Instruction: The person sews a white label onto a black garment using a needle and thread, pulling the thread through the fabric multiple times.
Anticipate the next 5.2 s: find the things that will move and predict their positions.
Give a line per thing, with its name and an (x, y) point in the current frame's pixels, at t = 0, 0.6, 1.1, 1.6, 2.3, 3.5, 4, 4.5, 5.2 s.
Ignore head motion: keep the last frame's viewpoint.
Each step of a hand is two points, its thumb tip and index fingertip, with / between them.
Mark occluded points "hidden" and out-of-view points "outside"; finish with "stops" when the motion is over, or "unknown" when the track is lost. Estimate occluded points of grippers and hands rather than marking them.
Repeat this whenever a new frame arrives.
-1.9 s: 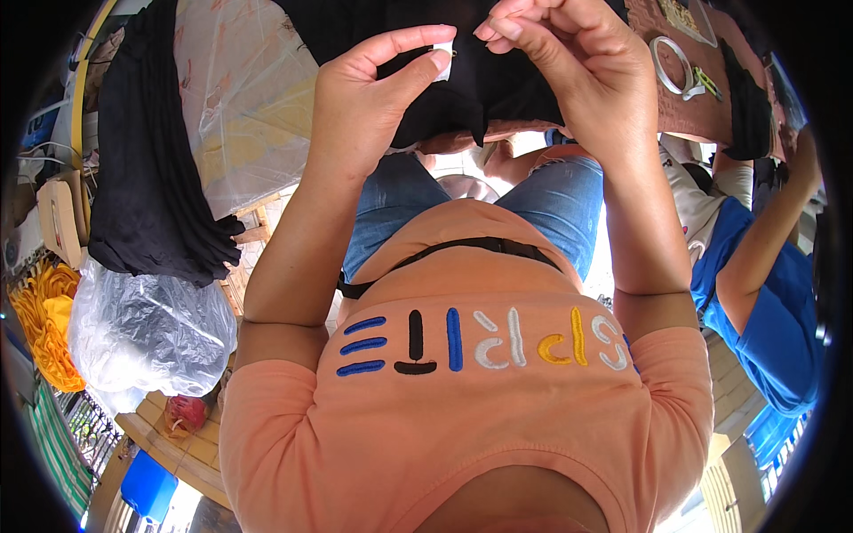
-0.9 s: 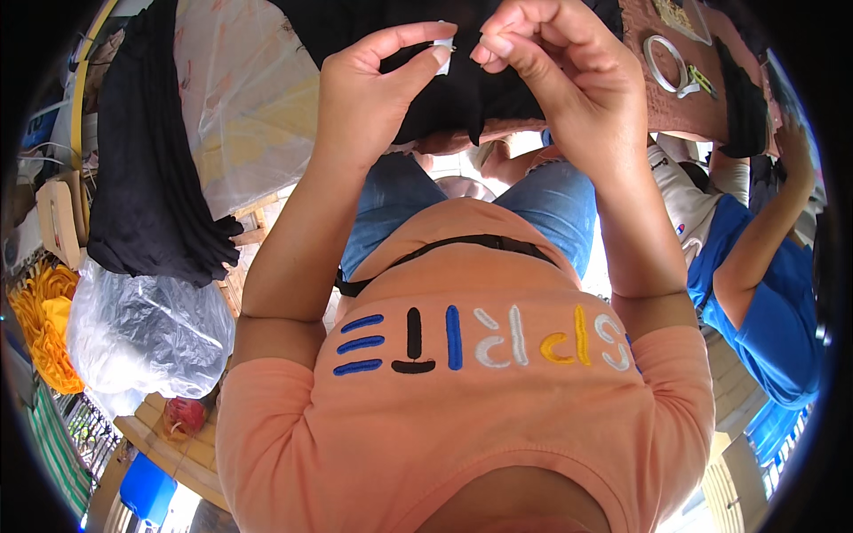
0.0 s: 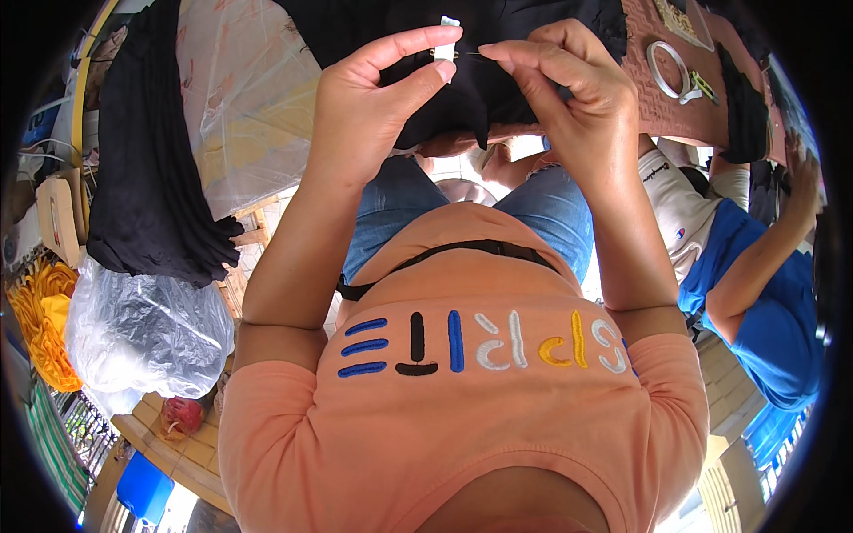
black garment: (473, 69) (481, 65) (486, 64) (482, 69) (481, 69) (491, 15) outside outside outside
white label: (446, 43) (449, 46) (452, 52) (454, 52) (453, 52) (439, 13) outside outside outside
sewing needle with thread: (472, 53) (510, 21) (494, 41) (478, 63) (475, 63) (473, 12) stops
left hand: (448, 70)/(448, 34) (449, 74)/(453, 39) (452, 80)/(459, 45) (454, 81)/(458, 43) (453, 82)/(460, 43) (443, 42)/outside (458, 20)/outside (452, 24)/outside (524, 6)/outside
right hand: (516, 66)/(493, 51) (541, 37)/(537, 19) (543, 29)/outside (528, 70)/(509, 50) (522, 70)/(506, 54) (692, 322)/(682, 315) (702, 340)/(686, 328) (642, 285)/(606, 269) outside

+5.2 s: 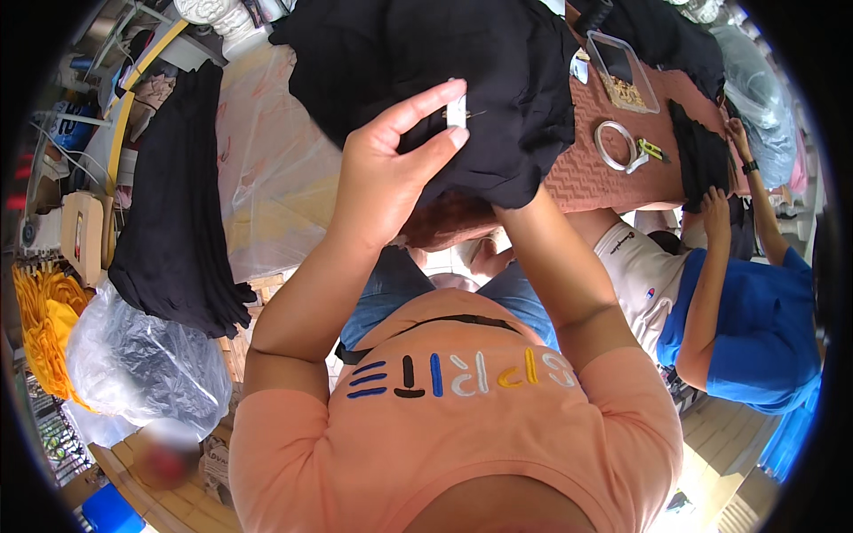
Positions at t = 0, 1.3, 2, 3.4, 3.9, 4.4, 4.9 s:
black garment: (460, 73) (458, 118) (456, 118) (436, 143) (441, 156) (427, 155) (437, 154)
white label: (456, 108) (430, 131) (432, 133) (408, 169) (408, 169) (408, 169) (418, 174)
left hand: (461, 134)/(458, 90) (434, 160)/(427, 111) (434, 162)/(430, 111) (456, 209)/(451, 170) (406, 178)/(393, 158) (371, 180)/(355, 173) (404, 171)/(398, 170)
right hand: (471, 100)/(471, 82) (483, 96)/(474, 88) (486, 98)/(473, 98) (488, 225)/(472, 209) (494, 204)/(489, 186) (420, 228)/(421, 204) (418, 234)/(419, 226)

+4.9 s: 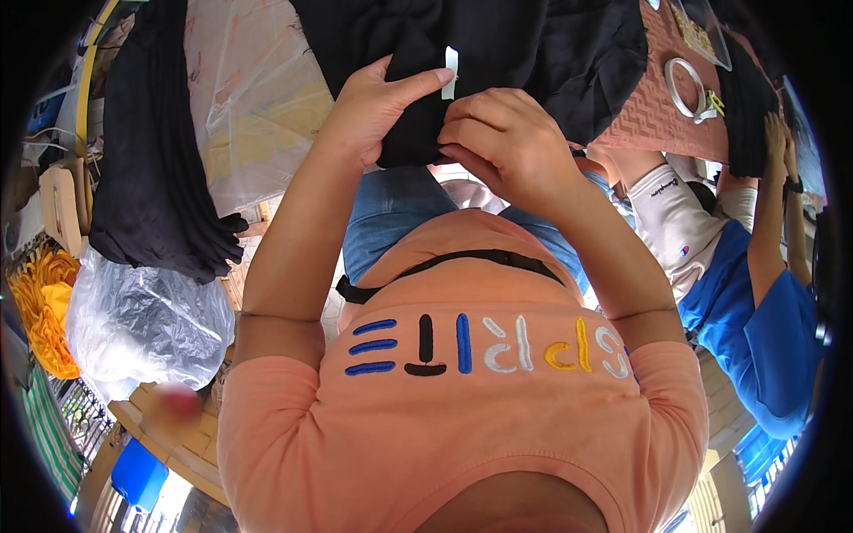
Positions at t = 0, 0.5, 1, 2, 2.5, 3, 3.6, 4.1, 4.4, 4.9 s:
black garment: (480, 51) (482, 45) (482, 47) (470, 61) (465, 52) (479, 56) (502, 11) (523, 7) (519, 15) (501, 21)
white label: (450, 73) (455, 71) (458, 73) (425, 66) (425, 66) (425, 66) (455, 9) (485, 22) (479, 33) (452, 19)
left hand: (431, 69)/(420, 67) (448, 74)/(437, 56) (452, 73)/(441, 57) (382, 67)/(359, 42) (493, 160)/(493, 113) (416, 79)/(379, 56) (461, 21)/(482, 20) (498, 83)/(506, 45) (442, 48)/(462, 52) (440, 29)/(443, 17)
right hand: (451, 152)/(454, 142) (478, 89)/(484, 77) (477, 87)/(483, 80) (506, 97)/(512, 79) (515, 132)/(519, 110) (540, 125)/(552, 113) (607, 28)/(587, 14) outside outside (553, 6)/outside

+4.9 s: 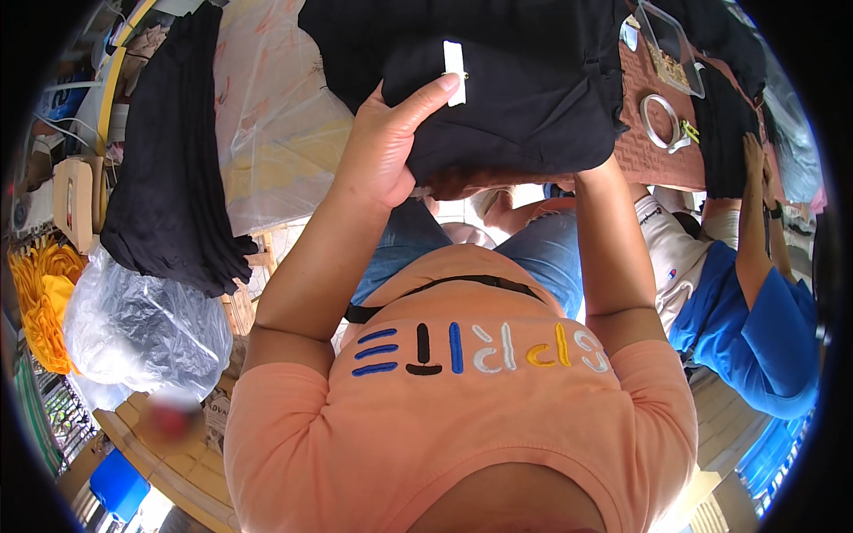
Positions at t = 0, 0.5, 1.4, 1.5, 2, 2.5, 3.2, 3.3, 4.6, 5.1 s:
black garment: (493, 73) (508, 82) (495, 71) (498, 71) (495, 71) (493, 77) (503, 87) (503, 87) (494, 87) (492, 84)
white label: (454, 72) (476, 104) (464, 77) (463, 77) (461, 80) (460, 85) (477, 109) (475, 106) (461, 94) (459, 95)
left hand: (445, 81)/(447, 70) (444, 85)/(506, 107) (462, 93)/(456, 81) (464, 92)/(456, 85) (458, 88)/(454, 79) (458, 90)/(457, 92) (474, 115)/(464, 117) (473, 115)/(463, 117) (462, 97)/(458, 106) (459, 99)/(456, 98)
right hand: (536, 59)/(516, 42) (546, 62)/(525, 45) (515, 64)/(494, 47) (519, 66)/(498, 49) (520, 53)/(504, 37) (517, 56)/(501, 39) (528, 58)/(512, 41) (529, 59)/(513, 43) (538, 112)/(527, 98) (527, 190)/(525, 174)

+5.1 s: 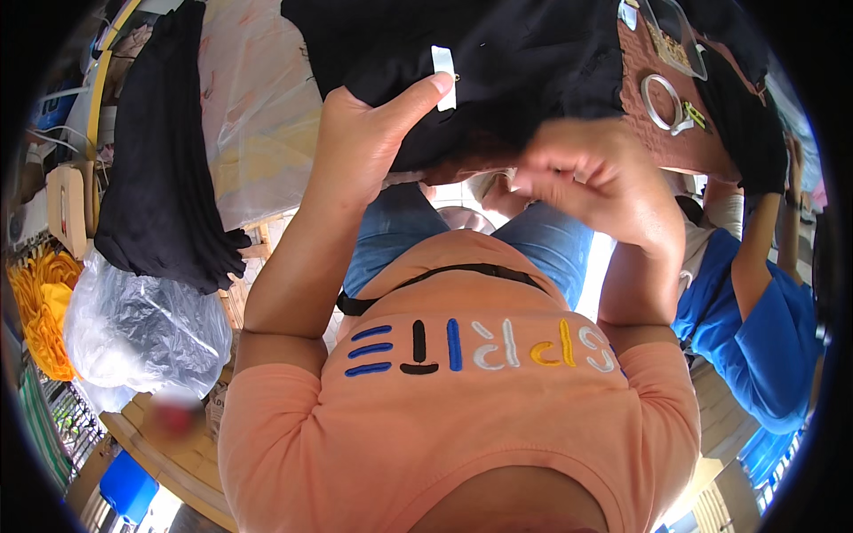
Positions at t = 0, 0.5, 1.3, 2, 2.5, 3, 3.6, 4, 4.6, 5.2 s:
black garment: (480, 64) (474, 50) (480, 49) (475, 47) (454, 91) (463, 63) (468, 43) (536, 80) (525, 79) (506, 90)
white label: (444, 77) (454, 89) (460, 90) (451, 67) (406, 83) (406, 83) hidden hidden hidden hidden
left hand: (444, 81)/(441, 81) (449, 94)/(448, 87) (455, 90)/(457, 89) (448, 76)/(431, 83) (377, 126)/(369, 108) (462, 150)/(464, 116) (470, 108)/(490, 79) (413, 65)/(432, 26) (534, 119)/(526, 9) (479, 96)/(502, 78)
right hand: (520, 176)/(518, 159) (484, 101)/(485, 88) (494, 103)/(493, 89) (493, 87)/(490, 64) (512, 162)/(508, 121) (493, 151)/(493, 123) (531, 81)/(518, 48) (666, 74)/(630, 47) (582, 30)/(558, 45) (568, 48)/(568, 45)

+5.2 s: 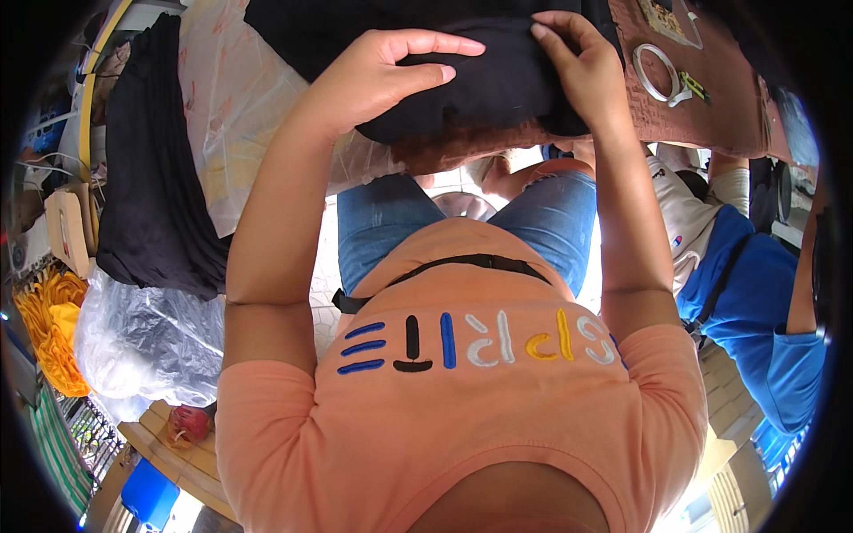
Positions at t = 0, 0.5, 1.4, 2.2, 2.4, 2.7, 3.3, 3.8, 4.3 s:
black garment: (480, 69) (462, 68) (453, 65) (482, 75) (473, 80) (467, 73) (471, 81) (456, 78) (462, 79)
sewing needle with thread: hidden (465, 95) (515, 50) (552, 39) (528, 48) (456, 100) (544, 39) (542, 45) (537, 44)
left hand: (450, 79)/(474, 58) (434, 86)/(449, 61) (432, 73)/(439, 62) (452, 87)/(455, 74) (444, 94)/(451, 75) (436, 103)/(447, 82) (444, 92)/(450, 75) (418, 56)/(441, 37) (429, 81)/(444, 70)
right hand: (543, 20)/(543, 18) (473, 100)/(481, 92) (515, 57)/(516, 56) (544, 52)/(534, 45) (528, 60)/(518, 51) (474, 121)/(462, 109) (539, 59)/(527, 54) (536, 56)/(524, 56) (532, 60)/(522, 53)

